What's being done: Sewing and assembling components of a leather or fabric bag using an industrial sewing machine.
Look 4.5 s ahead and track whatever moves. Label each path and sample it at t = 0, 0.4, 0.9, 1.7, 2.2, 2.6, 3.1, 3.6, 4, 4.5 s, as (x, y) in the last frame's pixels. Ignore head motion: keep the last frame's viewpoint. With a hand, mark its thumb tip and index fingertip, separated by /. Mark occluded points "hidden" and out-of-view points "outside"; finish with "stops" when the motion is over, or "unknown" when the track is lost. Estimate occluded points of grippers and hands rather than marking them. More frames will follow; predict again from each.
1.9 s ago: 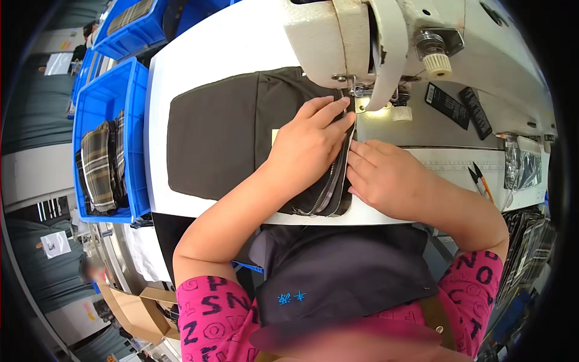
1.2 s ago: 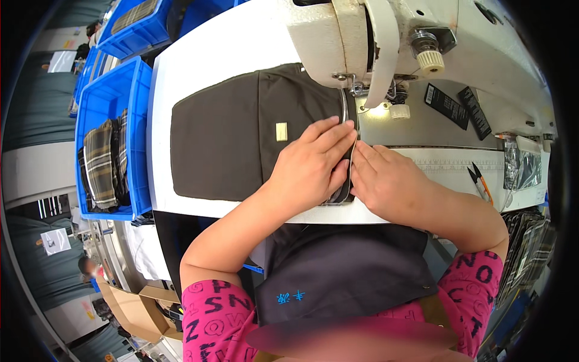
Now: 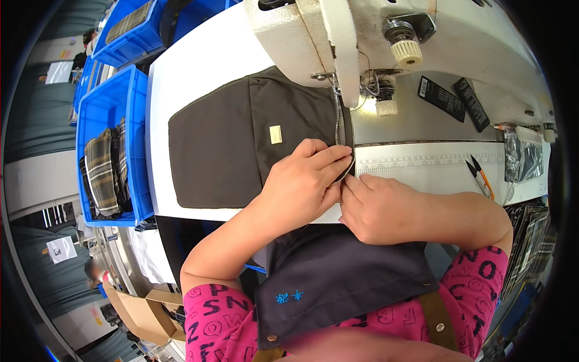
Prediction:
dark zippered bag panel with plaid reverse: (257, 143) (257, 140) (254, 120) (254, 108) (253, 111) (248, 102) (247, 108) (248, 108) (244, 109) (253, 150)
left hand: (333, 183)/(345, 157) (332, 194)/(350, 161) (328, 160)/(348, 128) (332, 136)/(343, 124) (335, 144)/(346, 127) (331, 125)/(342, 107) (330, 123)/(334, 112) (328, 130)/(338, 115) (328, 126)/(337, 110) (340, 123)/(341, 103)
right hand: (362, 209)/(359, 189) (370, 169)/(367, 162) (368, 145)/(361, 136) (363, 157)/(346, 144) (361, 158)/(355, 149) (367, 140)/(344, 124) (364, 141)/(342, 122) (369, 137)/(348, 118) (367, 137)/(351, 111) (374, 124)/(358, 106)

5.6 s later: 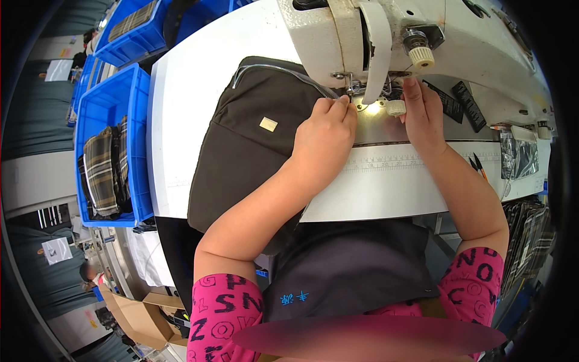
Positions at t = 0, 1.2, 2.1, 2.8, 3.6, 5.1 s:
dark zippered bag panel with plaid reverse: (258, 154) (291, 172) (292, 174) (296, 168) (302, 171) (302, 164)
left hand: (342, 128)/(351, 107) (322, 119)/(329, 110) (333, 121)/(352, 108) (324, 111)/(335, 102) (337, 125)/(348, 102) (333, 134)/(343, 121)
right hand: (406, 71)/(392, 99) (362, 157)/(359, 153) (376, 155)/(372, 150) (374, 157)/(372, 152) (374, 152)/(367, 138) (369, 151)/(370, 146)

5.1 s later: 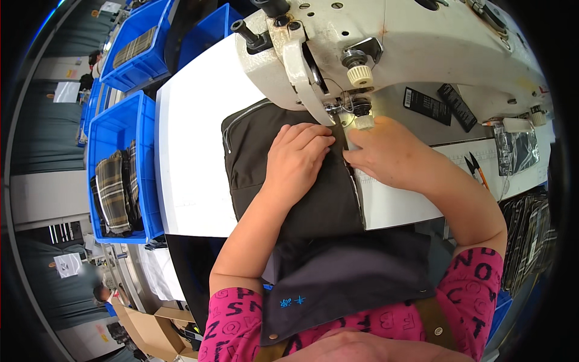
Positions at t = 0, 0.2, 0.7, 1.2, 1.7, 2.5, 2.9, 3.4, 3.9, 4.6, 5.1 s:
dark zippered bag panel with plaid reverse: (294, 181) (294, 179) (293, 177) (286, 173) (287, 168) (287, 169) (287, 169) (288, 163) (289, 158) (290, 162) (291, 164)
left hand: (323, 151)/(330, 138) (325, 149)/(327, 143) (331, 148)/(336, 129) (325, 145)/(331, 125) (319, 146)/(327, 136) (320, 145)/(328, 138) (324, 152)/(334, 137) (324, 140)/(332, 122) (320, 122)/(324, 109) (324, 145)/(334, 132) (325, 144)/(337, 137)
right hand: (358, 164)/(358, 159) (355, 153)/(354, 145) (357, 149)/(352, 143) (351, 148)/(343, 130) (354, 157)/(349, 142) (354, 165)/(343, 154) (352, 165)/(352, 160) (356, 156)/(343, 136) (351, 143)/(340, 119) (360, 172)/(350, 152) (355, 173)/(343, 149)

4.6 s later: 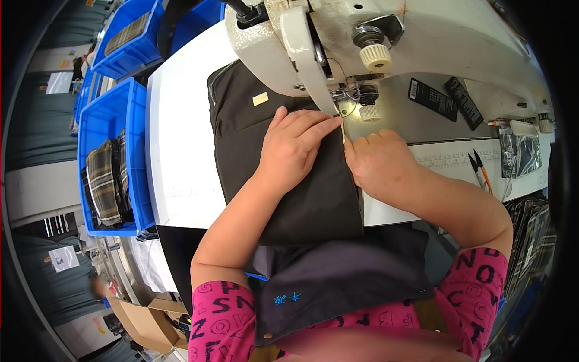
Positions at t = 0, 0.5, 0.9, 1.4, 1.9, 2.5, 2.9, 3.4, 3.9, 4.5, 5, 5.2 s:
dark zippered bag panel with plaid reverse: (285, 152) (287, 154) (278, 148) (279, 141) (279, 136) (277, 132) (279, 146) (276, 152) (276, 150) (276, 141) (276, 133) (274, 123)
left hand: (322, 134)/(333, 121) (323, 133)/(336, 126) (322, 147)/(333, 131) (325, 142)/(336, 124) (327, 129)/(336, 116) (324, 124)/(335, 108) (331, 227)/(337, 193) (323, 214)/(320, 216) (339, 214)/(331, 217) (305, 218)/(317, 203) (333, 212)/(343, 186) (333, 200)/(343, 173)
right hand: (359, 164)/(349, 143) (354, 164)/(342, 139) (359, 167)/(350, 145) (361, 160)/(345, 142) (363, 155)/(342, 133) (358, 143)/(342, 128) (364, 215)/(342, 203) (354, 215)/(347, 209) (349, 212)/(347, 210) (345, 218)/(341, 213) (350, 226)/(345, 215) (348, 219)/(345, 207)

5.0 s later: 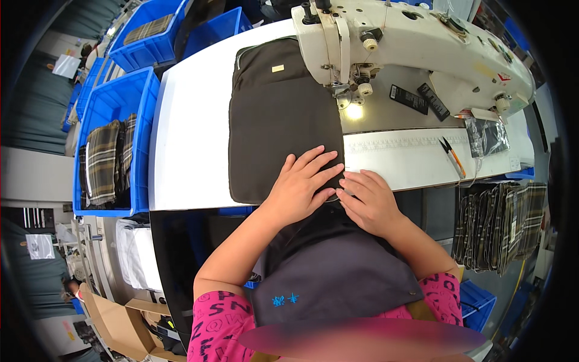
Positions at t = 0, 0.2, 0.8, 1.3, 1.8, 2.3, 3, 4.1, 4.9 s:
dark zippered bag panel with plaid reverse: (286, 120) (285, 112) (284, 91) (280, 77) (278, 75) (268, 88) (259, 129) (253, 133) (300, 196)
left hand: (329, 191)/(339, 166) (330, 180)/(339, 156) (327, 145)/(335, 122) (326, 115)/(324, 97) (311, 116)/(327, 111) (316, 118)/(330, 107) (326, 129)/(333, 113) (340, 134)/(336, 108) (190, 181)/(218, 152)
right hand: (345, 203)/(341, 191) (344, 196)/(342, 183) (343, 166)/(341, 146) (341, 140)/(337, 118) (339, 133)/(336, 113) (339, 130)/(338, 111) (352, 125)/(345, 117) (353, 113)/(346, 107) (321, 235)/(306, 216)

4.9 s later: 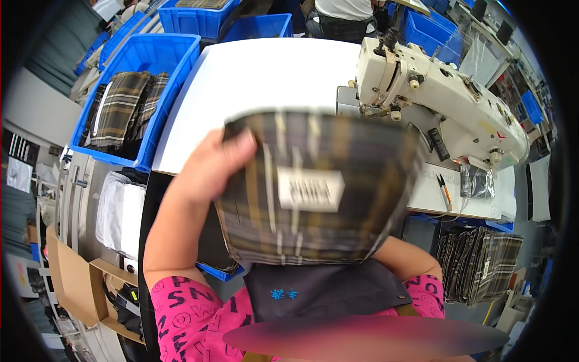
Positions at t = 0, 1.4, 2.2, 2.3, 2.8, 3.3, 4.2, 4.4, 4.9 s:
dark zippered bag panel with plaid reverse: (317, 188) (305, 158) (311, 150) stops
black printed care label: (421, 138) (421, 138) (421, 138) (414, 132) (392, 144) stops
left hand: (252, 134)/(271, 123) (297, 105)/(291, 90) (393, 149)/(393, 146) (387, 142)/(387, 140) (382, 137)/(384, 124) (380, 138)/(385, 120) (379, 139)/(384, 130) (380, 139)/(382, 137) (379, 136)/(380, 136)
right hand: (320, 233)/(307, 214) (332, 225)/(337, 216) (417, 143)/(419, 135) (417, 145)/(419, 135) (398, 154)/(399, 147) (408, 139)/(417, 121) (435, 143)/(439, 138) (433, 146)/(435, 141) (433, 146)/(435, 146)

